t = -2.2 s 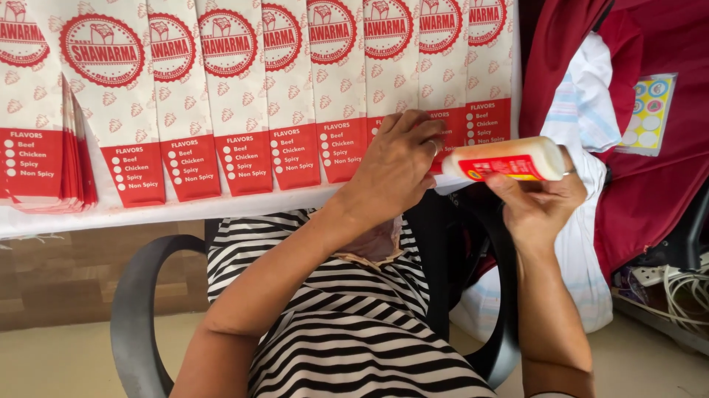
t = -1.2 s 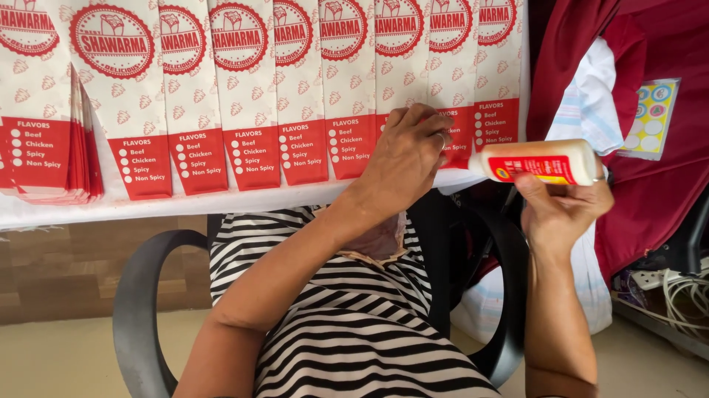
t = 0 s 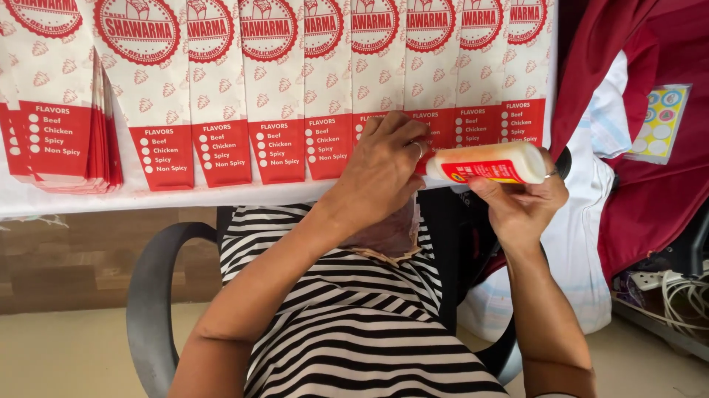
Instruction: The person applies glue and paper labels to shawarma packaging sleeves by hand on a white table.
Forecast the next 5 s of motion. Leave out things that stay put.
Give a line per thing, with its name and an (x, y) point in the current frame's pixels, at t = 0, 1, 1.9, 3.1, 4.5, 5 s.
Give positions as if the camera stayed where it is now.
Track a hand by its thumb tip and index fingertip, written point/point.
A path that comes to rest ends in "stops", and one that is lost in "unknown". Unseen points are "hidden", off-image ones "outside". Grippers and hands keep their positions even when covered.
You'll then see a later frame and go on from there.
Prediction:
white glue bottle with red label: (487, 165) (540, 172) (441, 165) (449, 160) (435, 158) (360, 157)
left hand: (418, 178)/(425, 149) (401, 152)/(418, 151) (379, 187)/(380, 157) (314, 151)/(316, 158) (297, 162)/(314, 152) (266, 189)/(260, 170)
right hand: (475, 181)/(507, 159) (532, 180)/(556, 172) (429, 180)/(460, 156) (444, 169)/(468, 150) (431, 166)/(456, 147) (355, 172)/(378, 138)

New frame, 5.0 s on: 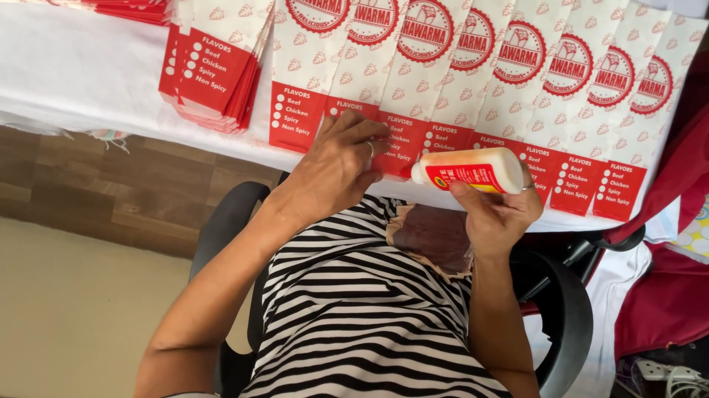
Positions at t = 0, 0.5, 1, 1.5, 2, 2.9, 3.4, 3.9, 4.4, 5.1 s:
white glue bottle with red label: (468, 171) (479, 172) (443, 167) (495, 172) (405, 149) (382, 149) (436, 147) (370, 131) (322, 120) (346, 132)
left hand: (378, 175)/(382, 156) (384, 175)/(385, 153) (374, 152)/(384, 152) (373, 143)/(385, 145) (328, 171)/(329, 146) (319, 150)/(333, 143) (281, 133)/(289, 125) (288, 146)/(291, 125) (272, 159)/(282, 120) (280, 140)/(288, 118)
right hand: (457, 184)/(492, 159) (467, 184)/(500, 161) (433, 179)/(465, 157) (494, 181)/(529, 161) (396, 163)/(424, 135) (375, 162)/(400, 134) (430, 160)/(466, 133) (362, 142)/(389, 109) (314, 140)/(331, 110) (336, 149)/(358, 120)

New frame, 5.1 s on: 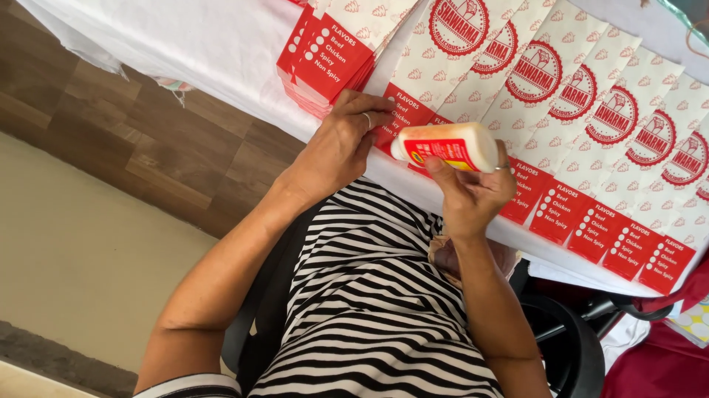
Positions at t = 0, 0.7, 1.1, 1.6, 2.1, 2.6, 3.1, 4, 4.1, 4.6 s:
white glue bottle with red label: (445, 147) (551, 110) outside hidden hidden hidden hidden hidden hidden hidden
left hand: (377, 138)/(394, 120) (366, 130)/(397, 121) (353, 147)/(395, 116) (452, 131)/(477, 109) (638, 281)/(665, 278) (653, 287)/(656, 278) (653, 288)/(652, 277) (643, 272)/(643, 272) (641, 272)/(645, 270) (680, 289)/(662, 265)
right hand: (431, 161)/(462, 138) (566, 115)/(572, 98) outside unknown

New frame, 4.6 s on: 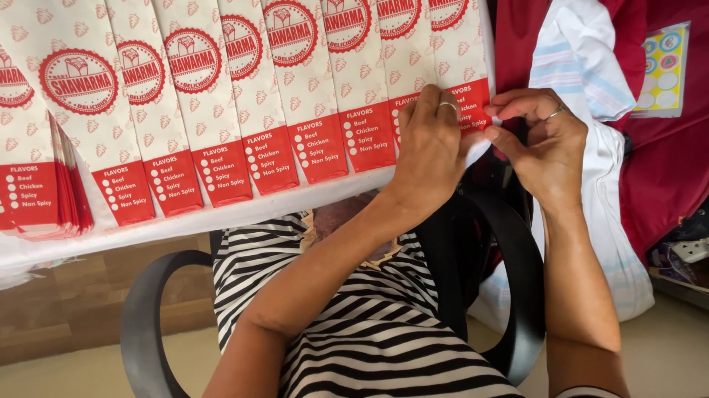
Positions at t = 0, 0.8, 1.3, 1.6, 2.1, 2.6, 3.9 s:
left hand: (486, 129)/(457, 118) (448, 160)/(448, 146) (408, 162)/(407, 153) (406, 152)/(402, 152) (403, 149)/(403, 143) (406, 153)/(409, 141) (362, 163)/(356, 162)
right hand: (484, 126)/(503, 118) (513, 126)/(490, 118) (430, 154)/(432, 147) (432, 141)/(439, 144) (424, 138)/(439, 130) (428, 138)/(430, 129) (376, 153)/(386, 147)

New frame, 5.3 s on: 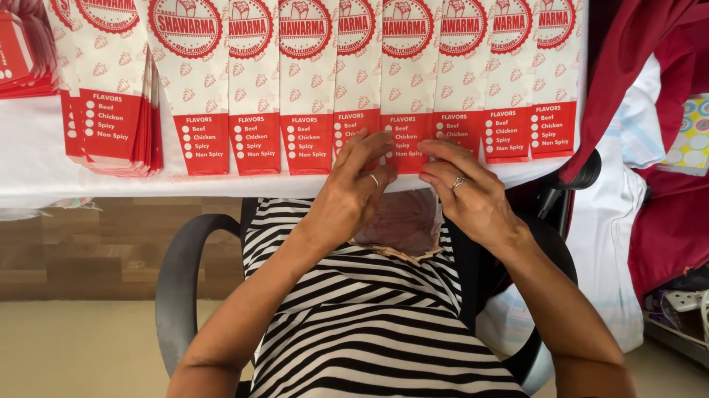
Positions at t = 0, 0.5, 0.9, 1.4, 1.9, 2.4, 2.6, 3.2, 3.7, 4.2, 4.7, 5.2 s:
left hand: (394, 173)/(394, 170) (392, 164)/(386, 165) (387, 162)/(388, 155) (389, 167)/(396, 158) (345, 176)/(343, 166) (341, 163)/(336, 163) (341, 164)/(335, 158) (353, 159)/(340, 154) (289, 178)/(284, 160) (291, 177)/(288, 173) (294, 167)/(285, 171) (286, 163)/(282, 155)
right hand: (418, 171)/(418, 166) (417, 156)/(431, 158) (419, 153)/(420, 144) (420, 153)/(419, 143) (361, 174)/(361, 161) (360, 160)/(369, 163) (350, 158)/(362, 147) (365, 159)/(361, 149) (331, 169)/(320, 157) (311, 179)/(311, 171) (311, 166)/(320, 168) (310, 162)/(307, 151)

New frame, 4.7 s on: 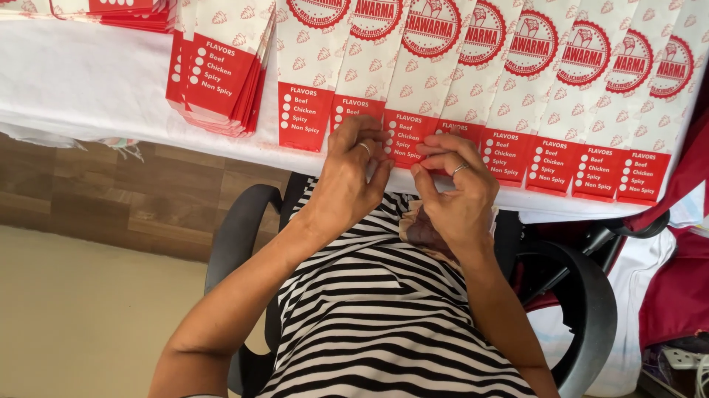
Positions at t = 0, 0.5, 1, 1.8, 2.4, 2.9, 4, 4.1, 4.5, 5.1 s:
left hand: (391, 157)/(381, 159) (383, 152)/(384, 143) (384, 155)/(390, 148) (340, 163)/(338, 162) (342, 150)/(332, 147) (341, 149)/(336, 140) (281, 155)/(283, 149) (281, 152)/(282, 147) (285, 139)/(274, 137) (296, 140)/(274, 129)
right hand: (413, 161)/(423, 165) (414, 156)/(419, 145) (421, 160)/(416, 144) (366, 170)/(369, 162) (365, 154)/(375, 155) (369, 155)/(371, 147) (309, 160)/(314, 156) (310, 157)/(315, 155) (313, 145)/(321, 148) (315, 149)/(314, 140)

